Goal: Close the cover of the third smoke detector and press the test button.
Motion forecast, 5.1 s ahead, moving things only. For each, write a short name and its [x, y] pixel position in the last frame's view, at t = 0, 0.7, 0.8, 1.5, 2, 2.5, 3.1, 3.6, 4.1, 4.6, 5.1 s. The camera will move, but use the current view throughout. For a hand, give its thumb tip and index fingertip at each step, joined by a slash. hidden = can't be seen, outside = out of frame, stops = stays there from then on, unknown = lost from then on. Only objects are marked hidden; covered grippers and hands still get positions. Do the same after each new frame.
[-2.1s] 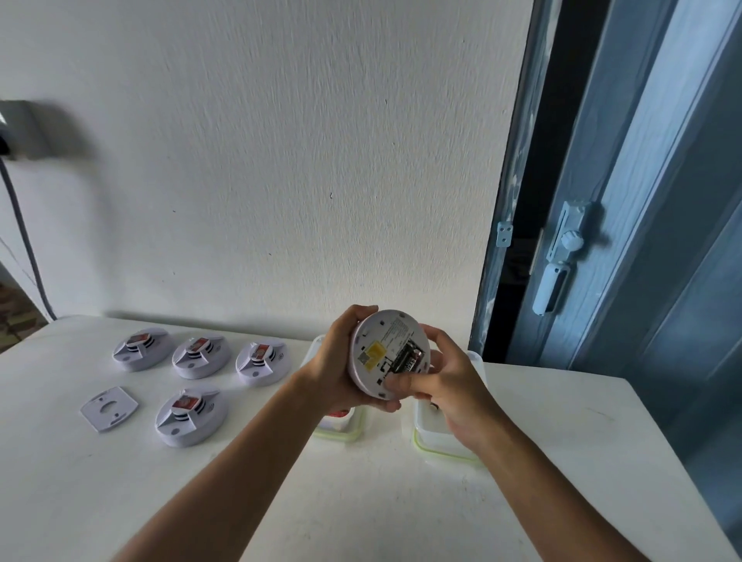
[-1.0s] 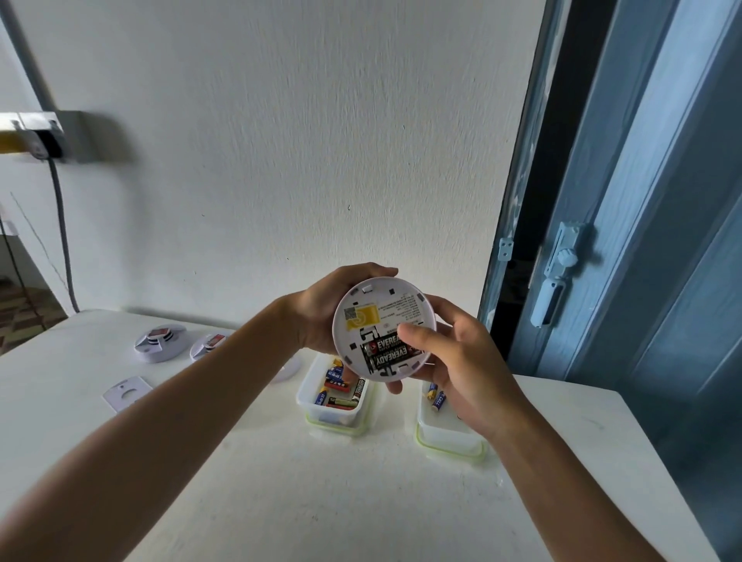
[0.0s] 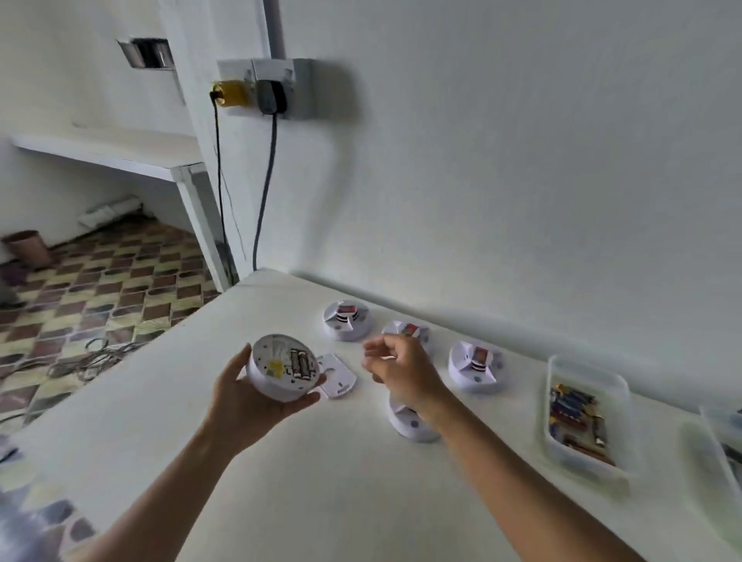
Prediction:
white round smoke detector: [283, 366] [243, 387] [253, 384] [246, 388] [247, 388] [247, 387] [250, 391] [246, 391] [240, 395] [293, 394] [295, 394]
white plastic cover plate: [335, 375] [276, 364] [259, 374] [248, 381] [247, 380] [250, 380] [253, 383] [252, 384] [247, 388] hidden hidden
black Eveready battery: [301, 364] [260, 387] hidden hidden hidden hidden hidden hidden hidden hidden hidden
left hand: [266, 347]/[311, 355] [224, 356]/[272, 359] [229, 358]/[272, 355] [225, 359]/[268, 365] [225, 360]/[265, 361] [225, 358]/[266, 360] [233, 364]/[274, 369] unknown
right hand: [364, 360]/[362, 351] [266, 383]/[276, 331] [252, 393]/[256, 343] [242, 404]/[233, 361] [243, 404]/[231, 363] [251, 402]/[234, 361] [247, 402]/[249, 367] [258, 395]/[244, 371] [218, 385]/[246, 354] [302, 406]/[306, 363] [285, 426]/[304, 365]

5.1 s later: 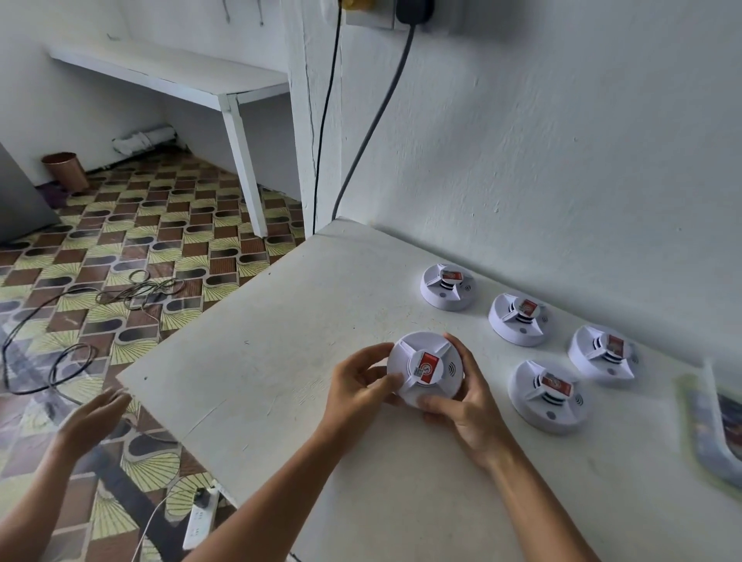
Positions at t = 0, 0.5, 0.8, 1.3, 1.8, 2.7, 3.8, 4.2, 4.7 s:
right hand: [417, 403]/[433, 338] [416, 401]/[433, 339] [418, 399]/[432, 339] [420, 400]/[431, 341] [422, 398]/[436, 340] [442, 390]/[436, 340] stops

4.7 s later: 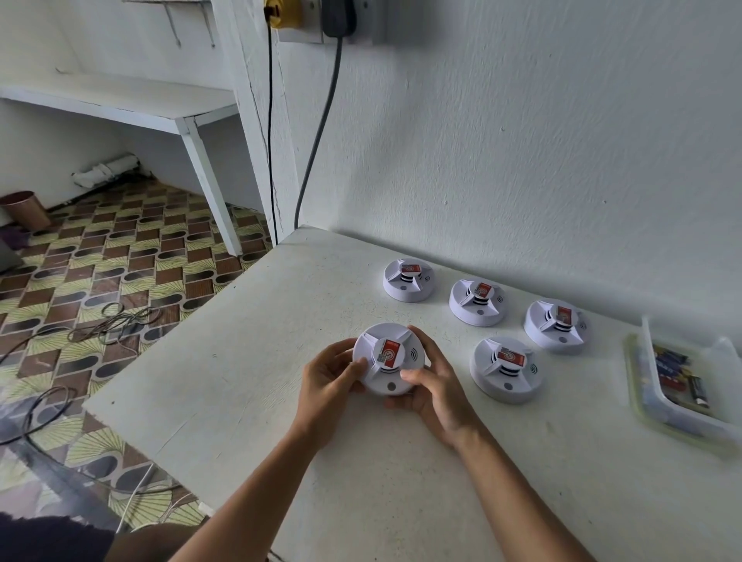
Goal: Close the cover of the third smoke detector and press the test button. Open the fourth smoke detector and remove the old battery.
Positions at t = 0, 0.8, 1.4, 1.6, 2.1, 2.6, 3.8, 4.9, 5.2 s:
white round smoke detector: [388, 359] [389, 355] [422, 335] stops
white round smoke detector: [408, 279] [408, 279] [408, 279] [408, 279] [408, 279] [424, 262] [350, 247] outside outside
white plastic cover plate: hidden hidden hidden hidden hidden hidden [408, 282] [471, 297] [471, 297]
left hand: [365, 358]/[364, 343] [377, 367]/[363, 335] [438, 361]/[414, 313] [441, 361]/[419, 314] [429, 307]/[408, 275] [440, 249]/[440, 252] [341, 220]/[362, 230] outside outside
right hand: [400, 375]/[398, 331] [402, 355]/[398, 328] [487, 348]/[488, 321] [475, 381]/[501, 341] [465, 351]/[495, 316] [444, 264]/[456, 246] [421, 275]/[419, 273] outside outside

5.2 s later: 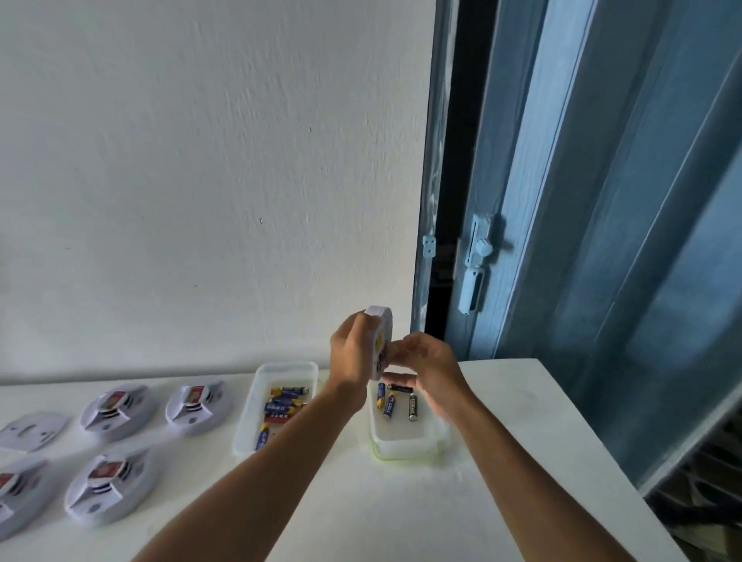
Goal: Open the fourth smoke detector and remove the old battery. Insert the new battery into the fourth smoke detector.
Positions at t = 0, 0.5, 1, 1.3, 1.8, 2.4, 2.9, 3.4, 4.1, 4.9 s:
white round smoke detector: [379, 342] [347, 355] [349, 360] [351, 359] [347, 362] [341, 368] [335, 373] [285, 368] [213, 384] [209, 373]
blue and yellow battery: hidden hidden [357, 366] [365, 374] [377, 386] [391, 400] [382, 400] hidden hidden hidden
red and black battery: hidden [273, 435] [273, 435] [273, 435] [273, 435] [273, 435] [273, 435] [273, 435] [238, 453] [108, 377]
left hand: [378, 323]/[383, 329] [347, 338]/[352, 346] [337, 339]/[360, 341] [346, 337]/[364, 348] [340, 337]/[363, 347] [331, 342]/[351, 347] [323, 344]/[344, 348] [269, 342]/[298, 342] [190, 360]/[224, 355] [185, 351]/[226, 347]
right hand: [387, 358]/[394, 355] [399, 391]/[399, 389] [357, 376]/[355, 354] [355, 371]/[348, 361] [366, 376]/[355, 364] [394, 378]/[392, 385] [385, 379]/[384, 387] [369, 358]/[359, 359] [285, 440]/[277, 442] [254, 358]/[246, 349]

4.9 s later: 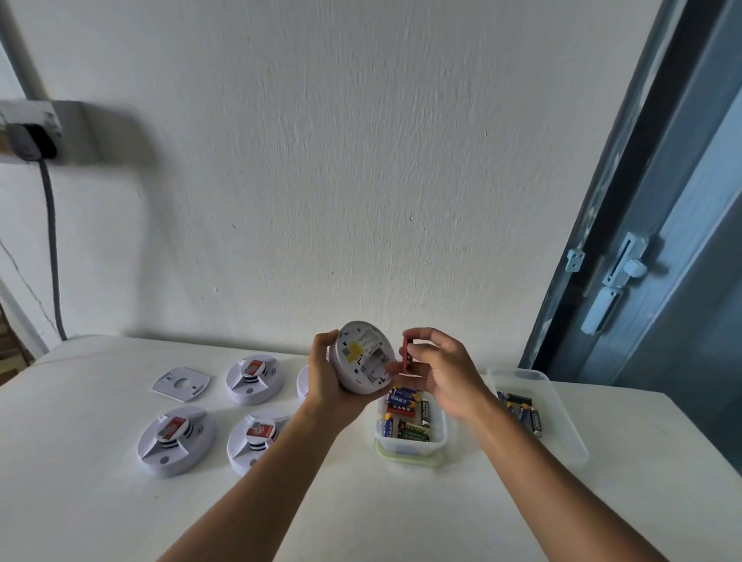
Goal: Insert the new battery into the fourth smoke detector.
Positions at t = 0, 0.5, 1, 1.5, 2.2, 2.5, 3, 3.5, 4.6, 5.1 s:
white round smoke detector: [362, 357] [367, 348] [367, 340] [364, 335] [350, 348] [348, 355] [348, 355] [352, 343] [356, 310] [284, 330]
red and black battery: [406, 353] [386, 349] [387, 341] [382, 348] [364, 359] [363, 365] [364, 367] [369, 349] [381, 352] [294, 370]
red and black battery: hidden hidden hidden hidden hidden [390, 412] [362, 356] [359, 347] [351, 329] [290, 344]
left hand: [345, 333]/[375, 334] [343, 324]/[379, 321] [344, 320]/[383, 316] [340, 316]/[377, 313] [331, 328]/[361, 326] [331, 333]/[359, 331] [334, 332]/[363, 334] [333, 322]/[366, 321] [330, 252]/[404, 273] [262, 284]/[333, 294]
right hand: [405, 349]/[399, 339] [385, 346]/[399, 344] [389, 326]/[395, 328] [386, 332]/[385, 335] [399, 400]/[396, 399] [400, 396]/[398, 394] [369, 361]/[373, 353] [350, 359]/[380, 324] [384, 314]/[366, 258] [300, 356]/[290, 282]

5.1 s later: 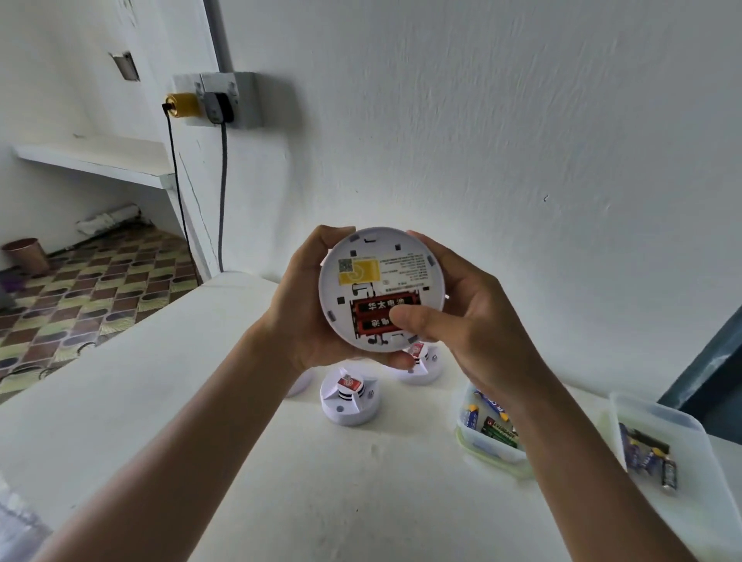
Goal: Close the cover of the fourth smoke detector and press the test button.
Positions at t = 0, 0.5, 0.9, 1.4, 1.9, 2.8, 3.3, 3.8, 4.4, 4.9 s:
white round smoke detector: [381, 289] [216, 302] [197, 325] [196, 328] [192, 329] [194, 331] [205, 350] [192, 391] [195, 390] [198, 391]
white plastic cover plate: [294, 324] [294, 324] [287, 322] [206, 323] [202, 325] [203, 327] hidden hidden hidden hidden
red and black battery: [383, 323] [229, 310] [209, 328] hidden hidden hidden hidden hidden hidden hidden
red and black battery: [385, 304] [225, 305] [205, 325] hidden hidden hidden hidden hidden hidden hidden
left hand: [368, 240]/[436, 262] [195, 274]/[235, 287] [178, 312]/[220, 316] [172, 306]/[223, 308] [163, 309]/[220, 311] [169, 311]/[221, 314] [204, 316]/[221, 326] [166, 381]/[182, 373] [164, 381]/[175, 377] [165, 381]/[178, 380]
right hand: [392, 317]/[395, 244] [298, 298]/[298, 290] [285, 338]/[293, 316] [201, 335]/[206, 307] [195, 339]/[203, 310] [185, 328]/[207, 314] [204, 308]/[202, 331] [187, 408]/[202, 366] [187, 418]/[204, 369] [191, 418]/[204, 369]

